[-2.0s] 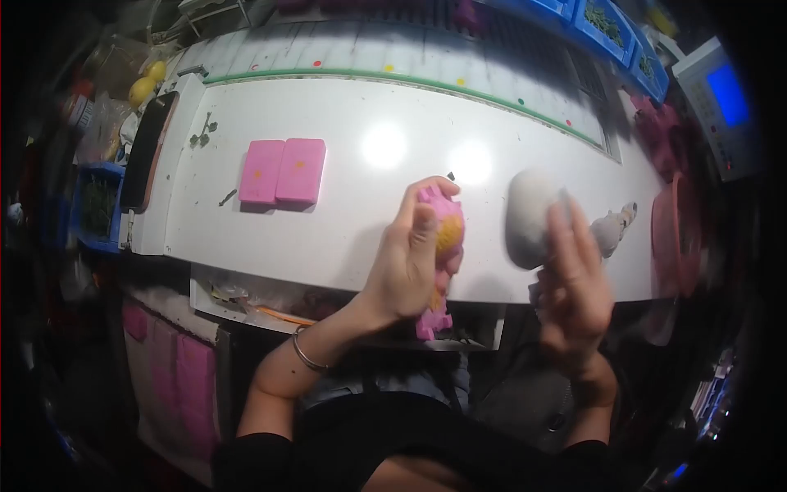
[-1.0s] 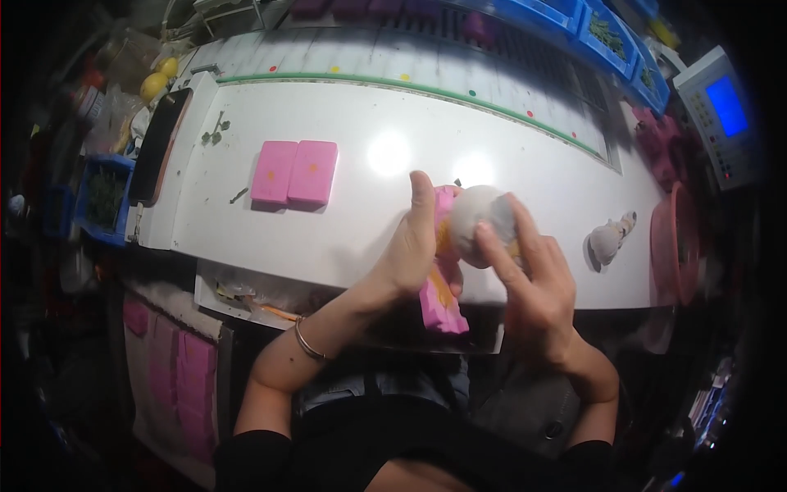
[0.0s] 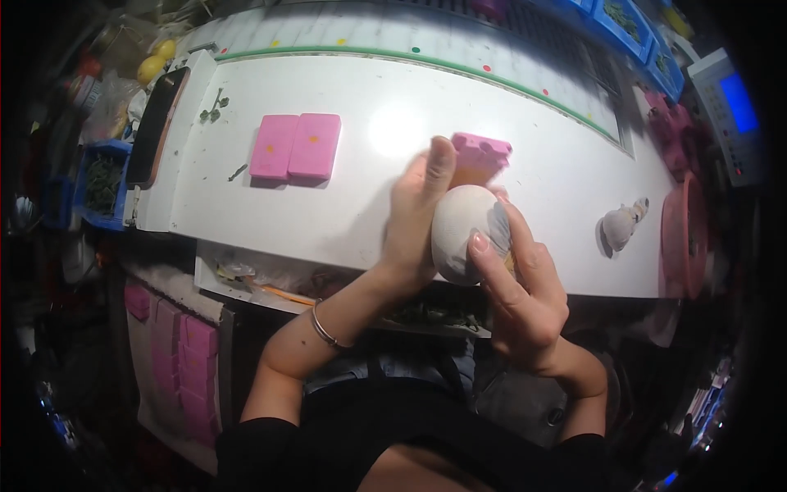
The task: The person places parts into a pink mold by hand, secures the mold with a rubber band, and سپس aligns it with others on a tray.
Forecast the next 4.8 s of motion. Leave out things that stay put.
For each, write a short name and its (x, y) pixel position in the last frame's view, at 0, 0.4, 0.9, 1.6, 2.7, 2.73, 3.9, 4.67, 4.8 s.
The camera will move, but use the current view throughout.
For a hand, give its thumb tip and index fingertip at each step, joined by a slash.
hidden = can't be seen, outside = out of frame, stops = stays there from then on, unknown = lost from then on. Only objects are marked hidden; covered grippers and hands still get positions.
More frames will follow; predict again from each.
pink mold with yellow cavity: (478, 166) (451, 207) (443, 195) (468, 225) (254, 17) (247, 12) hidden hidden hidden
pink mold with blue cavity: (315, 146) (315, 146) (315, 146) (315, 146) (315, 146) (315, 146) (420, 194) (442, 220) (437, 238)
large tied cloth powder pouch: (470, 235) (534, 218) (492, 219) (520, 203) stops
left hand: (425, 130)/(482, 161) (436, 160)/(472, 175) (428, 150)/(462, 164) (461, 214)/(470, 170) (256, 15)/(261, 15) (250, 12)/(251, 11) (431, 208)/(428, 148) (406, 148)/(462, 199) (419, 165)/(467, 222)
right hand: (488, 272)/(466, 235) (540, 264)/(544, 204) (508, 256)/(493, 211) (475, 236)/(481, 210) (462, 260)/(451, 241) (458, 262)/(446, 245) (419, 235)/(440, 154) (437, 277)/(434, 252) (479, 210)/(476, 176)

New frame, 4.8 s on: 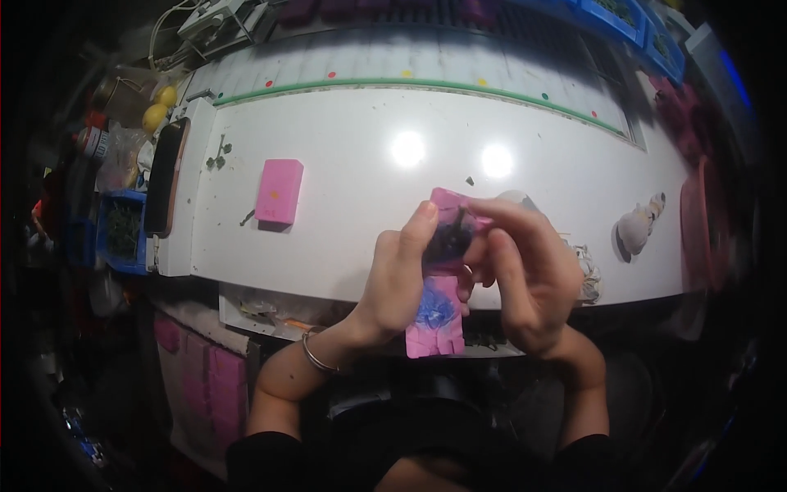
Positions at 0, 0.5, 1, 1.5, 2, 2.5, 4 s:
pink mold with blue cavity: (441, 273) (442, 282) (428, 326) (456, 339) (455, 338) (453, 328) (443, 281)
large tied cloth powder pouch: (523, 205) (523, 205) (523, 205) (523, 205) (523, 205) (523, 205) (515, 230)
green plastic sprig: (450, 235) (449, 260) (489, 268) (464, 287) (471, 297) (479, 284) hidden
left hand: (421, 199)/(475, 251) (431, 204)/(471, 260) (439, 260)/(476, 255) (476, 307)/(483, 266) (470, 307)/(491, 284) (464, 295)/(478, 279) (406, 202)/(457, 206)
right hand: (484, 240)/(477, 207) (467, 248)/(468, 247) (522, 265)/(507, 251) (481, 298)/(498, 274) (492, 309)/(491, 306) (484, 301)/(486, 273) (535, 266)/(526, 199)

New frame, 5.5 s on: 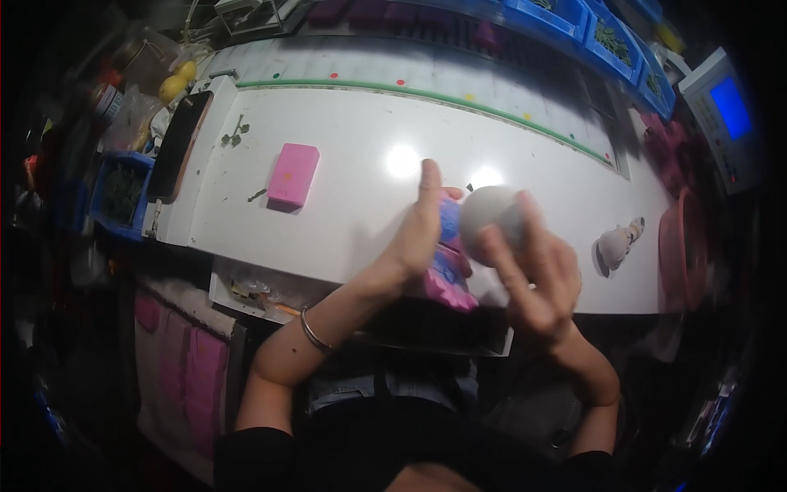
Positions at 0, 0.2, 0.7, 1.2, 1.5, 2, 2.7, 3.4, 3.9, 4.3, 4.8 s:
pink mold with blue cavity: (449, 252) (452, 269) (452, 213) (494, 199) (494, 194) (482, 225) (376, 144) (251, 33) (244, 41) (244, 41) hidden
pink mold with yellow cavity: (293, 175) (293, 175) (293, 175) (293, 175) (293, 175) (293, 175) (293, 175) (293, 175) (299, 171) (415, 210) (424, 212)
large tied cloth powder pouch: (493, 226) (472, 227) (460, 282) (477, 252) (483, 245) (516, 254) stops
left hand: (424, 166)/(477, 213) (435, 166)/(475, 204) (421, 159)/(463, 188) (454, 168)/(488, 196) (459, 174)/(484, 194) (428, 185)/(470, 211) (353, 112)/(396, 129) (258, 45)/(244, 42) (315, 156)/(283, 143) (441, 235)/(429, 204) (396, 167)/(444, 197)
right hand: (506, 248)/(486, 220) (490, 256)/(460, 225) (476, 303)/(457, 274) (494, 286)/(471, 243) (501, 279)/(480, 239) (473, 267)/(506, 186) (443, 256)/(449, 210) (405, 285)/(394, 269) (407, 281)/(396, 255) (410, 261)/(434, 178) (405, 311)/(430, 280)

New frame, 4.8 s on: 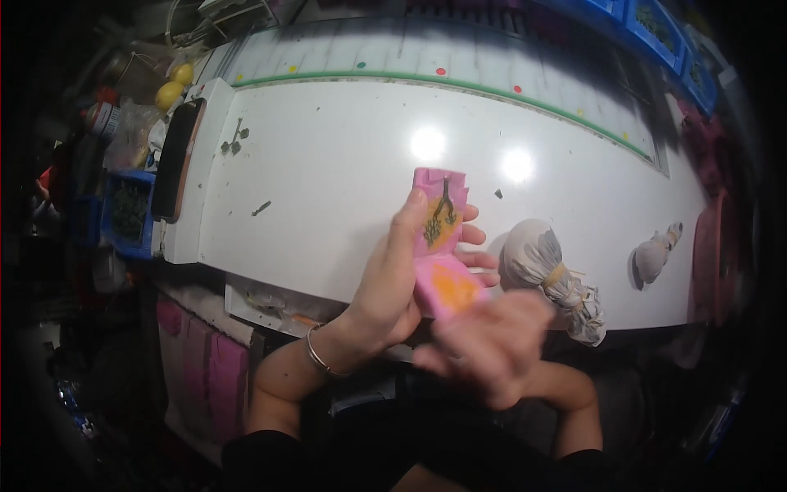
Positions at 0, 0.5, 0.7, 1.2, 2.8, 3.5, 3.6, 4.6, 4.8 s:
pink mold with yellow cavity: (441, 250) (450, 296) (452, 295) (452, 294) (461, 334) (454, 320) (456, 321) (473, 304) (482, 303)
green plastic sprig: (440, 214) (463, 256) (468, 258) (466, 261) (477, 280) (477, 289) (480, 289) hidden hidden
left hand: (412, 181)/(469, 209) (439, 226)/(480, 271) (443, 223)/(481, 275) (443, 218)/(483, 268) (484, 301)/(489, 277) (453, 288)/(476, 272) (455, 287)/(478, 271) (411, 201)/(485, 241) (470, 227)/(513, 253)
right hand: (420, 348)/(446, 324) (502, 236)/(489, 221) (512, 231)/(493, 225) (478, 248)/(487, 235) (488, 301)/(504, 287) (509, 320)/(512, 312) (512, 318)/(515, 303) (495, 312)/(490, 296) (528, 251)/(528, 220)

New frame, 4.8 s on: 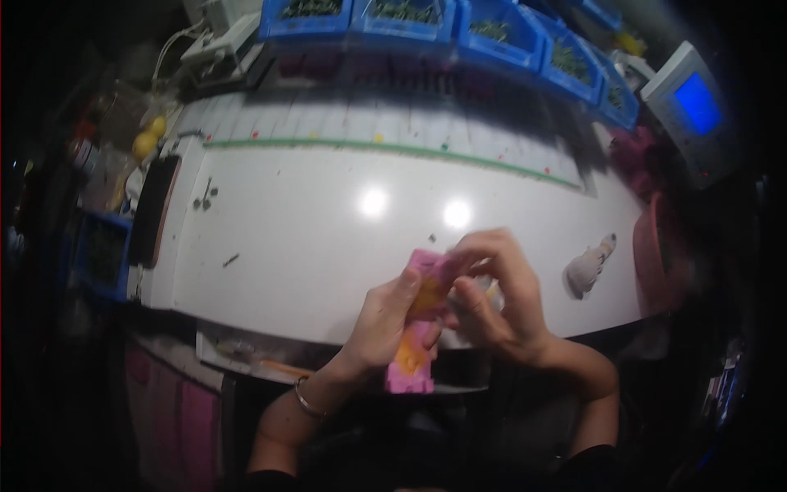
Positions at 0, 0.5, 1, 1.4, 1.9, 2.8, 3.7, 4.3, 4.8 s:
pink mold with yellow cavity: (419, 321) (435, 339) (391, 310) (401, 314) (415, 326) (410, 323) (408, 307) (395, 303) (407, 318)
large tied cloth powder pouch: (488, 293) (488, 293) (465, 283) (468, 278) (452, 293) (446, 293) (467, 302) (459, 298) (423, 299)
left hand: (405, 266)/(447, 286) (418, 363)/(459, 273) (369, 276)/(403, 253) (385, 270)/(417, 253) (397, 273)/(432, 256) (372, 246)/(437, 265) (384, 258)/(405, 247) (365, 264)/(391, 245) (374, 242)/(428, 273)
right hand: (455, 279)/(451, 254) (447, 266)/(415, 292) (479, 314)/(467, 249) (486, 318)/(462, 273) (480, 322)/(451, 285) (474, 317)/(448, 286) (486, 327)/(468, 278) (488, 322)/(483, 264) (471, 322)/(447, 263)

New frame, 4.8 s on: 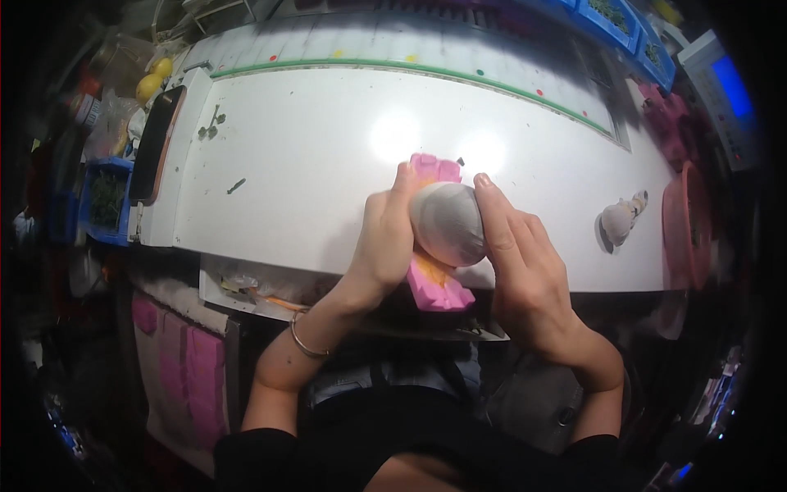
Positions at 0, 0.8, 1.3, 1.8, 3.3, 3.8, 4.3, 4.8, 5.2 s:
pink mold with yellow cavity: (432, 246) (409, 212) (422, 202) (399, 206) (469, 214) (292, 81) (209, 34) (214, 38) hidden
large tied cloth powder pouch: (451, 224) (444, 253) (448, 245) (475, 232) (506, 234) stops
left hand: (397, 156)/(456, 197) (363, 155)/(429, 176) (382, 166)/(441, 168) (370, 158)/(399, 127) (488, 227)/(490, 188) (277, 70)/(306, 73) (223, 34)/(210, 40) (281, 32)/(270, 17) (336, 7)/outside
right hand: (501, 257)/(482, 181) (499, 288)/(474, 216) (499, 281)/(474, 203) (508, 279)/(502, 195) (482, 238)/(499, 173) (428, 272)/(420, 243) (432, 276)/(418, 260) (513, 123)/(511, 90) (510, 39)/(509, 27)

